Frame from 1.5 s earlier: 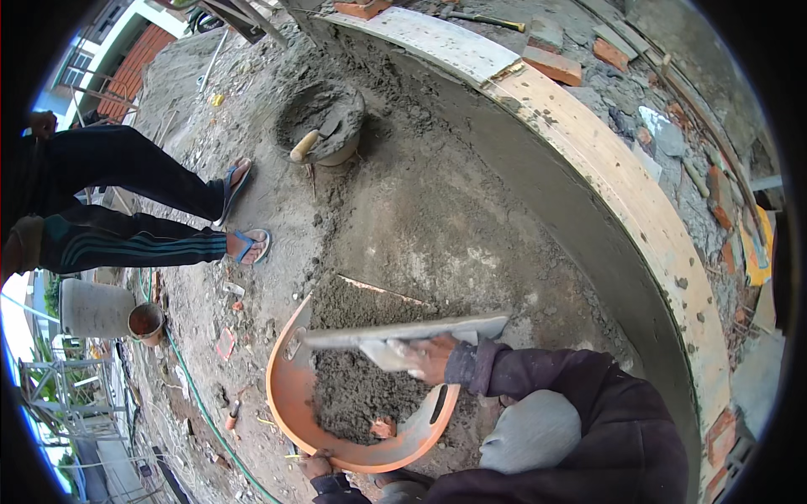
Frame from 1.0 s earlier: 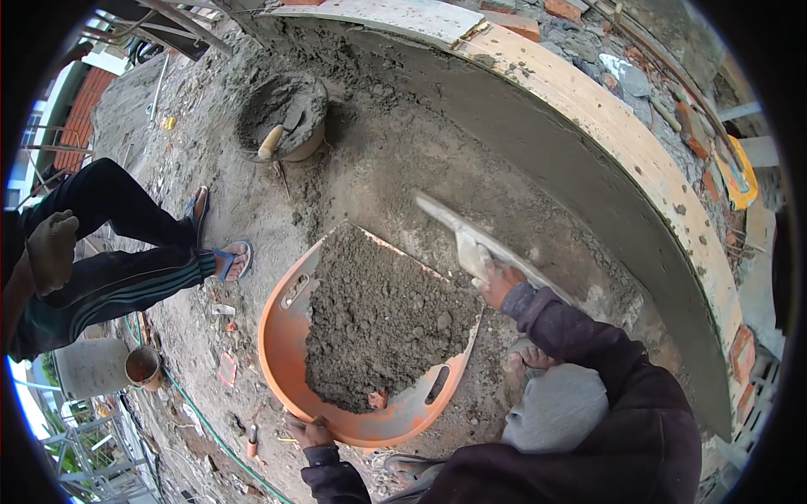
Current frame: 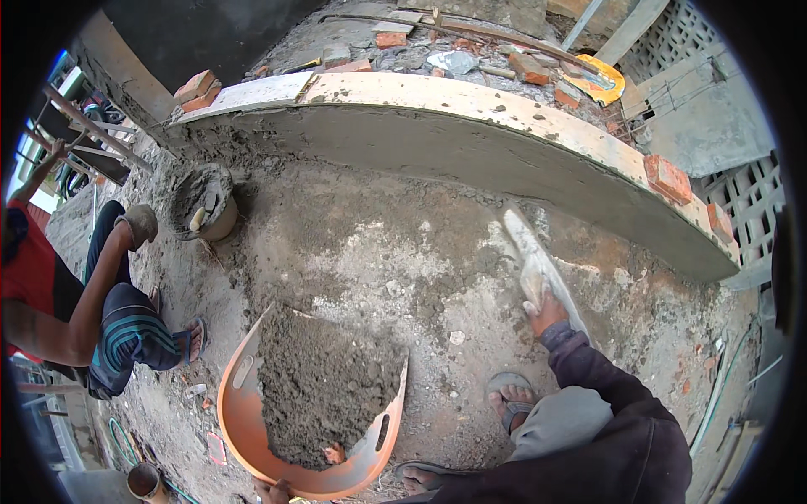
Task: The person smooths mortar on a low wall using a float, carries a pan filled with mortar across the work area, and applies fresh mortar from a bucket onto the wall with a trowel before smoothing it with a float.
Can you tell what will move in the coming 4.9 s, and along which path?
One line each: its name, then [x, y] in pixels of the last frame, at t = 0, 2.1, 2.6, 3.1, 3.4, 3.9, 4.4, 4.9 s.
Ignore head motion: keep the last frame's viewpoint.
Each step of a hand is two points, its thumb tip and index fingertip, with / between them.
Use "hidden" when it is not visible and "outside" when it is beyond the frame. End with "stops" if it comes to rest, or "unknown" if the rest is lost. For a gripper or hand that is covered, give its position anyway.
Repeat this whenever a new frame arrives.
long white plastering float: [542, 277] [386, 381] [344, 262] [362, 368] [380, 388] [303, 247] [279, 276] [354, 375]
orange scoop pan with mortar: [315, 401] [330, 444] [337, 425] [344, 444] [351, 456] [355, 450] [353, 449] [354, 457]
left hand: [283, 481]/[261, 468] outside/[305, 499] outside/[318, 502] outside outside outside outside outside
right hand: [530, 308]/[550, 284] [407, 402]/[379, 385] [351, 292]/[340, 267] [375, 382]/[356, 364] [388, 405]/[375, 384] [302, 272]/[294, 251] [294, 291]/[282, 274] [377, 398]/[362, 382]

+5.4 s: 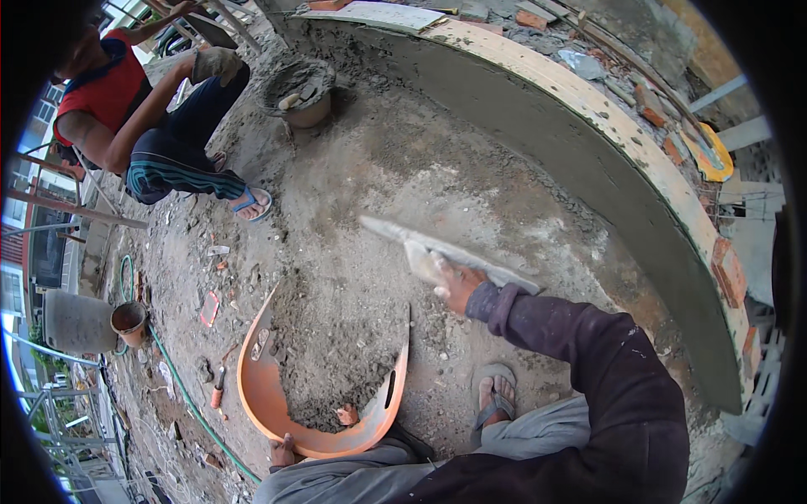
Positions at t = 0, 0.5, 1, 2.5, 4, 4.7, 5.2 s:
long white plastering float: [444, 256] [472, 273] [516, 251] [537, 294] [518, 312] [495, 353] [443, 348]
orange scoop pan with mortar: [325, 375] [329, 372] [322, 374] [320, 354] [306, 322] [304, 335] [311, 352]
left hand: [289, 435]/[287, 431] [286, 435]/[284, 438] [283, 429]/[281, 439] [257, 402]/[255, 412] [228, 330]/[216, 322] [239, 368]/[226, 361] [261, 407]/[251, 403]
right hand: [445, 296]/[443, 261] [477, 320]/[485, 285] [521, 294]/[518, 262] [550, 326]/[553, 303] [510, 318]/[523, 309] [464, 378]/[495, 364] [415, 379]/[447, 353]

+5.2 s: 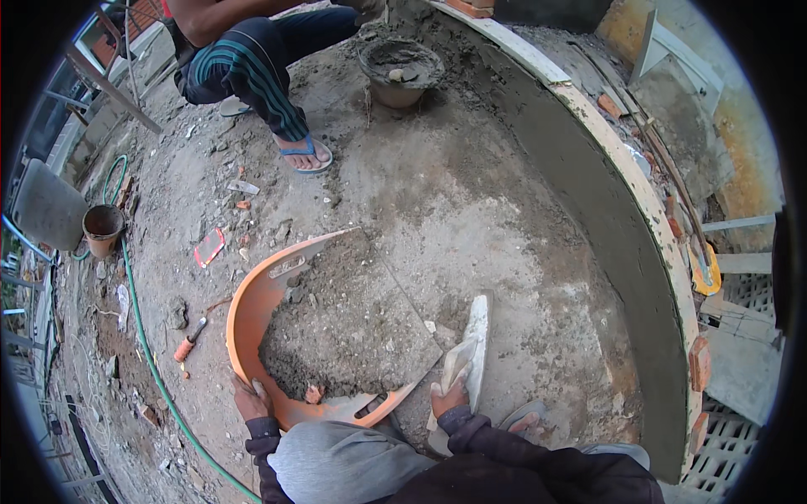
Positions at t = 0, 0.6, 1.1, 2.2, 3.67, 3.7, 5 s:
long white plastering float: [467, 365] [428, 349] [501, 298] [485, 307] [593, 249] [588, 242] [628, 308]
left hand: [254, 381]/[240, 373] [266, 387]/[250, 385] [285, 397]/[271, 399] [281, 404]/[278, 402] [365, 310]/[369, 293] [379, 312]/[382, 296] [430, 304]/[440, 285]
right hand: [432, 388]/[468, 371] [417, 403]/[436, 370] [480, 337]/[505, 310] [489, 352]/[490, 315] [583, 265]/[583, 258] [579, 259]/[579, 252] [615, 323]/[620, 304]

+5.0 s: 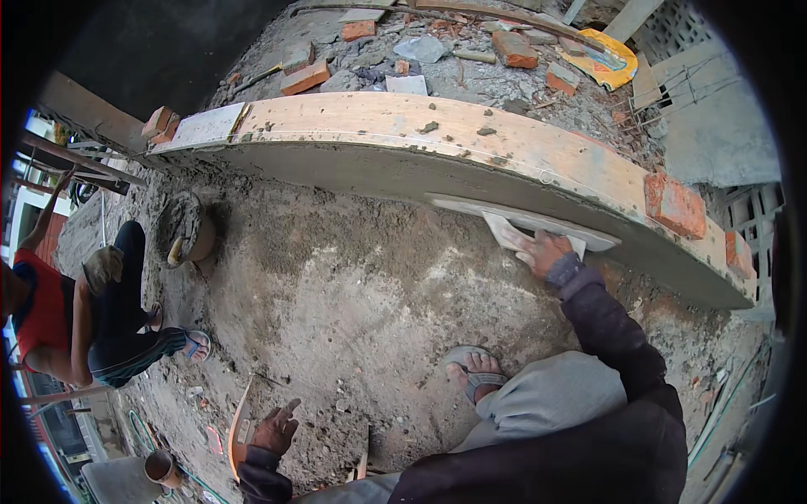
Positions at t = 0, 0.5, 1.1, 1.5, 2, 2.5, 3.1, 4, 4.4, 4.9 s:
long white plastering float: [523, 224] [467, 213] [533, 234] [606, 296] [291, 291] [176, 290] [211, 249] [237, 171] [251, 163] [279, 174]
left hand: [294, 424]/[294, 404] [294, 437]/[289, 412] [300, 414]/[303, 391] [296, 432]/[297, 410] [322, 327]/[326, 325] [189, 306]/[190, 312] [208, 263]/[215, 266] [225, 177]/[225, 175] [244, 167]/[236, 167] [297, 174]/[285, 173]
right hand: [520, 254]/[507, 231] [468, 237]/[479, 225] [537, 262]/[527, 238] [616, 321]/[610, 295] [341, 322]/[319, 286] [291, 108]/[295, 92] [327, 117]/[314, 107] [325, 112]/[311, 102] stops

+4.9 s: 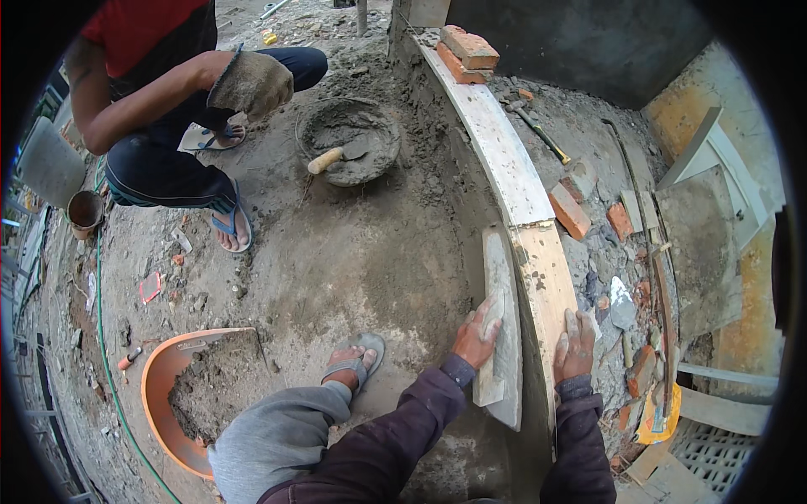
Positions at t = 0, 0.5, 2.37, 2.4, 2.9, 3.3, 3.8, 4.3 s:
long white plastering float: [499, 328] [514, 346] [502, 416] [502, 418] [454, 357] stops
left hand: [498, 323]/[492, 299] [507, 353]/[499, 334] [496, 407]/[482, 402] [493, 407]/[480, 404] [439, 184]/[446, 186] [474, 150]/[458, 161] [483, 149]/[466, 157] [482, 157]/[476, 161]

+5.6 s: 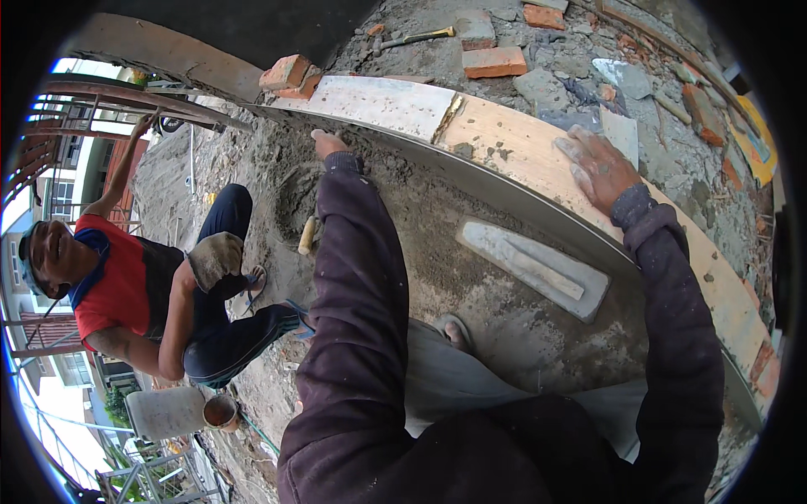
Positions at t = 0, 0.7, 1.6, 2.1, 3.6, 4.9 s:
long white plastering float: [533, 268] [533, 268] [533, 268] [525, 266] [511, 214] [518, 213]
left hand: [315, 128]/[334, 130] [329, 128]/[337, 131] [362, 140]/[366, 145] [484, 282]/[488, 283] [508, 214]/[492, 198] [493, 211]/[496, 208]
right hand: [585, 170]/[570, 141] [583, 171]/[568, 141] [563, 247]/[556, 219] [538, 287]/[552, 265] [527, 252]/[523, 214] [526, 256]/[527, 226]

